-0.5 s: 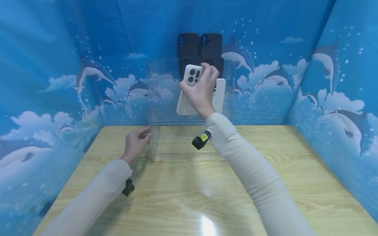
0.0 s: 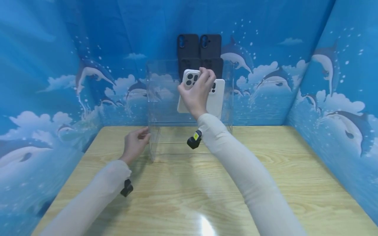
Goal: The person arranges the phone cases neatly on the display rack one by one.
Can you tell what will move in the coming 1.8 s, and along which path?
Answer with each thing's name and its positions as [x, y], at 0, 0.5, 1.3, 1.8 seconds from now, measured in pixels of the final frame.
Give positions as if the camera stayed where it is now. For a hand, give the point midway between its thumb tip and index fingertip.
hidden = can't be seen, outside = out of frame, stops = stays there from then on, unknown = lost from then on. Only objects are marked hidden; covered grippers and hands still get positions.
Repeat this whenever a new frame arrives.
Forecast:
white phone case with large camera cutout: [189, 92] [190, 98] stops
right hand: [191, 75] [188, 82] stops

